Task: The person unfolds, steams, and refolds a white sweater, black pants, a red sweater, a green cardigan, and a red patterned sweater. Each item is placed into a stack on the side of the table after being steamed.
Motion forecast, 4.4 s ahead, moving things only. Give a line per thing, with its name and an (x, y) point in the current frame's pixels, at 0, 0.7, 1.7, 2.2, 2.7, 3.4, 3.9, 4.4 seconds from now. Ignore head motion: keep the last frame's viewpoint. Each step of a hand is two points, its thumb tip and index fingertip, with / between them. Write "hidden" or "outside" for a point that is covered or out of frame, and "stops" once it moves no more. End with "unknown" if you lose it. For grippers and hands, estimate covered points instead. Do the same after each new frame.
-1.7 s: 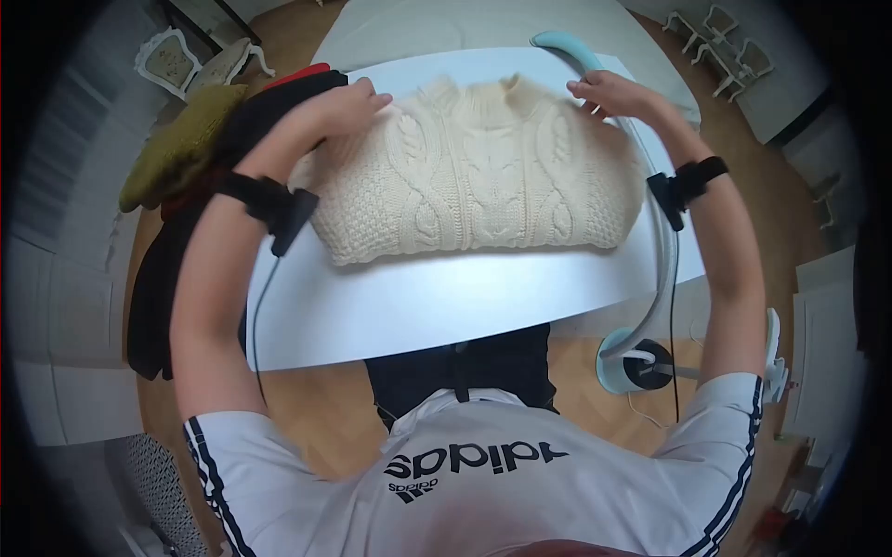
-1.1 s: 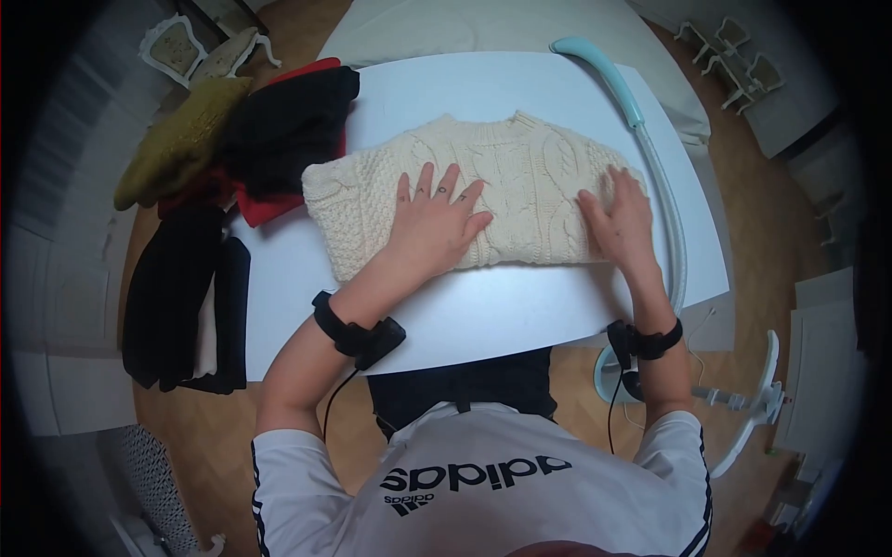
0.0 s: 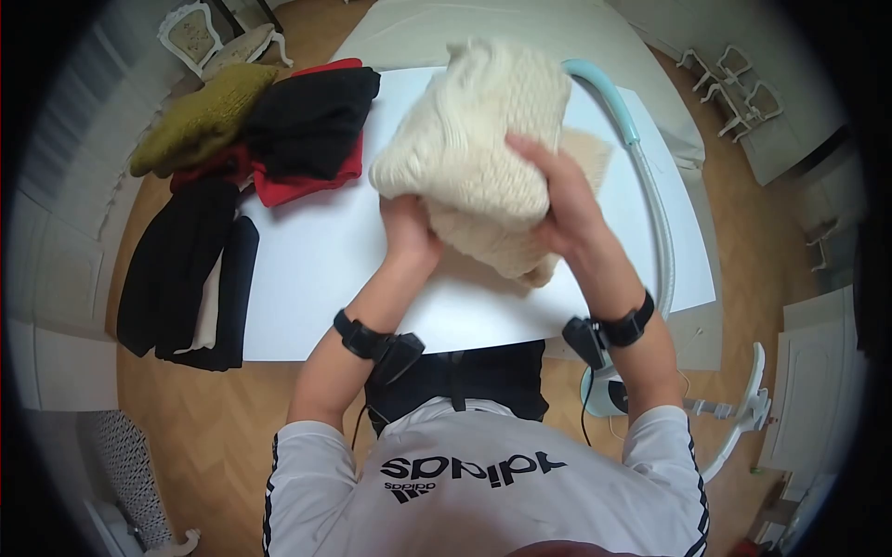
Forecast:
white cable-knit sweater: (485, 156) (504, 219) (496, 216) (513, 206) (588, 116) (627, 111) stops
light blue steamer wand: (604, 86) (604, 86) (604, 86) (603, 86) (722, 90) (740, 172) (653, 143) (557, 69)
left hand: (411, 167)/(406, 152) (450, 231)/(484, 200) (401, 295)/(389, 231) (483, 285)/(516, 230) (627, 169)/(621, 127) (658, 158)/(657, 119) (413, 101)/(386, 66) (343, 151)/(332, 118)
right hand: (517, 136)/(499, 127) (558, 226)/(576, 184) (542, 158)/(546, 150) (615, 120)/(631, 119) (721, 170)/(729, 167) (711, 262)/(721, 258) (655, 249)/(673, 235) (573, 118)/(592, 116)

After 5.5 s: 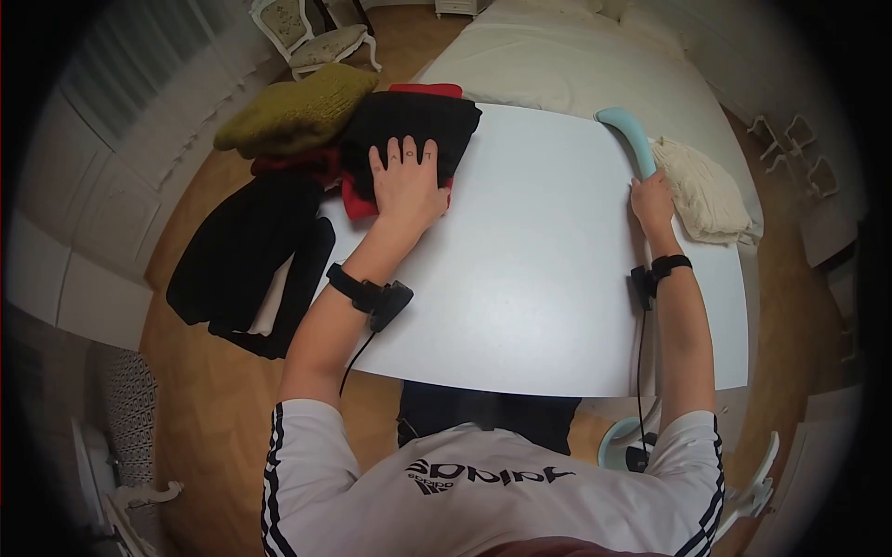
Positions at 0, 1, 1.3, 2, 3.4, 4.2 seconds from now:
light blue steamer wand: (631, 134) (657, 160) (657, 160) (634, 158) (459, 289) (651, 311)
black pants: (408, 134) (551, 238) (539, 303) (505, 308) (500, 319) (500, 319)
left hand: (435, 180)/(426, 146) (512, 223)/(530, 207) (433, 239)/(478, 233) (434, 342)/(436, 304) (380, 313)/(362, 266) (387, 311)/(387, 269)
right hand: (636, 181)/(657, 175) (516, 353)/(582, 256) (675, 334)/(645, 297) (653, 283)/(675, 270) (571, 324)/(565, 285) (719, 390)/(725, 381)

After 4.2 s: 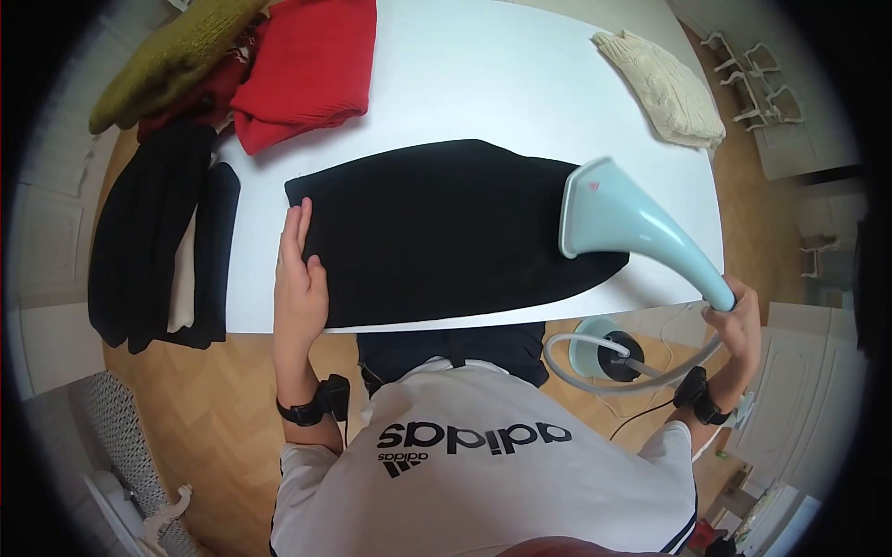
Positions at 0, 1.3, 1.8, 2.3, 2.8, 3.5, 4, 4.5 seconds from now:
light blue steamer wand: (641, 226) (777, 164) (723, 117) (419, 228) (632, 186) (611, 14) (580, 23) (584, 31)
black pants: (453, 234) (511, 320) (467, 200) stops
left hand: (312, 261)/(301, 209) (299, 339)/(299, 293) (344, 242)/(340, 206) (303, 275)/(272, 232) (306, 271)/(311, 227) (312, 260)/(311, 230) (320, 257)/(312, 233) (332, 260)/(303, 237)
right hand: (710, 312)/(716, 303) (715, 273)/(715, 252) (697, 255)/(701, 248) (532, 286)/(516, 247) (694, 281)/(694, 264) (619, 65)/(626, 78) (585, 59)/(596, 81) (650, 124)/(668, 130)

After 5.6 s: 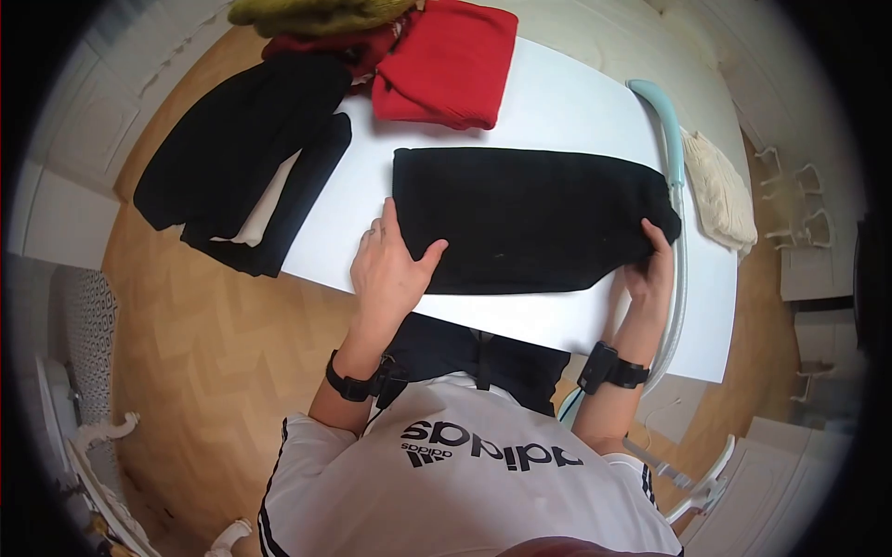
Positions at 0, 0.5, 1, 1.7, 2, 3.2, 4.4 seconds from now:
black pants: (527, 220) (483, 221) (492, 222) (513, 230) (573, 249) (744, 185) (741, 187)
left hand: (438, 245)/(386, 202) (379, 217)/(380, 205) (461, 253)/(426, 222) (435, 220)/(398, 193) (485, 234)/(465, 194) (458, 225)/(461, 218) (461, 232)/(464, 220)
right hand: (645, 218)/(642, 209) (481, 294)/(491, 218) (515, 290)/(529, 223) (577, 230)/(554, 230) (627, 269)/(603, 248) (731, 169)/(745, 179) (474, 68)/(482, 40)

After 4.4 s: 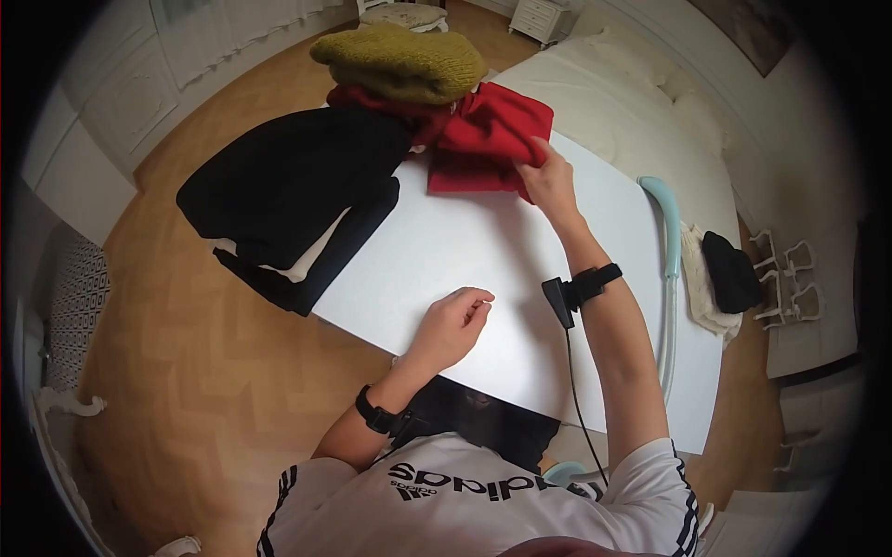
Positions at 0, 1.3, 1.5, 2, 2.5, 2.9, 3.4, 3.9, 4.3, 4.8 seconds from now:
red sweater: (491, 136) (621, 296) (623, 302) (621, 306) (622, 313) (618, 309) (613, 309) (580, 307) (589, 305) (561, 297)
red ribbed knit garment: hidden (536, 243) (518, 225) (491, 152) (478, 146) stops
left hand: (486, 308)/(490, 298) (558, 347)/(581, 299) (544, 307)/(565, 271) (524, 242)/(523, 198) (526, 204)/(524, 175) (540, 221)/(540, 193) (599, 323)/(596, 302) (482, 336)/(464, 303) (553, 321)/(550, 278) (545, 320)/(535, 277)
right hand: (517, 162)/(526, 136) (623, 349)/(623, 338) (620, 356)/(620, 342) (611, 355)/(610, 340) (606, 363)/(611, 347) (595, 362)/(603, 348) (587, 366)/(583, 353) (610, 388)/(587, 399) (624, 378)/(616, 375) (589, 368)/(606, 343)

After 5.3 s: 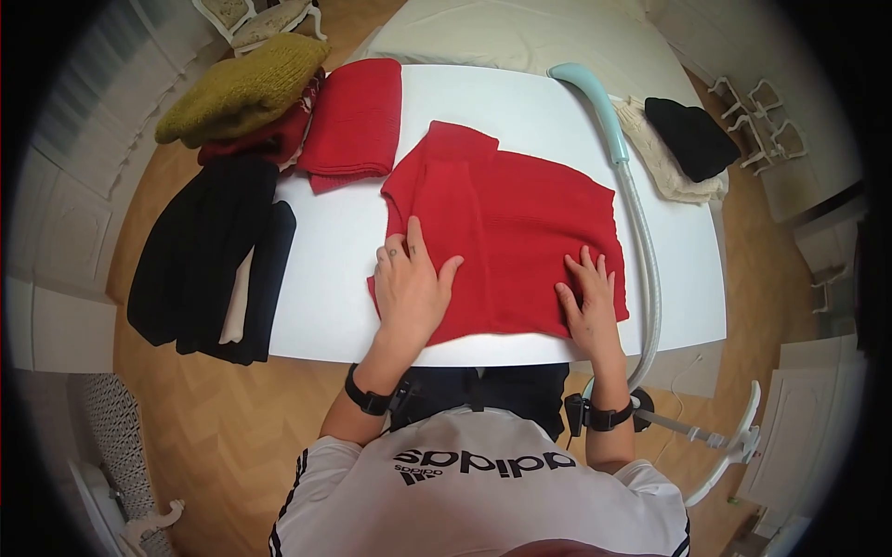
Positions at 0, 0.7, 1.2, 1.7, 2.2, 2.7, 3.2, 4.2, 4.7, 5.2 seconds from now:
light blue steamer wand: (596, 100) (596, 100) (596, 100) (588, 88) (585, 80) (490, 138) (507, 204) (547, 262) (515, 332) (681, 171)
red sweater: (499, 240) (498, 252) (479, 256) (498, 252) (498, 252) (498, 252) (498, 252) (513, 187) (508, 201) (508, 201)
left hand: (452, 260)/(413, 219) (445, 359)/(458, 350) (442, 313)/(440, 289) (448, 310)/(448, 277) (448, 310)/(445, 278) (448, 308)/(445, 278) (448, 308)/(446, 276) (521, 188)/(520, 152) (441, 281)/(454, 246) (448, 364)/(481, 329)
right hand: (560, 286)/(569, 258) (523, 254)/(521, 222) (459, 138)/(451, 120) (580, 131)/(586, 111) (599, 117)/(612, 112) (539, 198)/(535, 148) (597, 254)/(570, 203) (623, 343)/(619, 301) (612, 383)/(606, 352) (689, 291)/(713, 248)

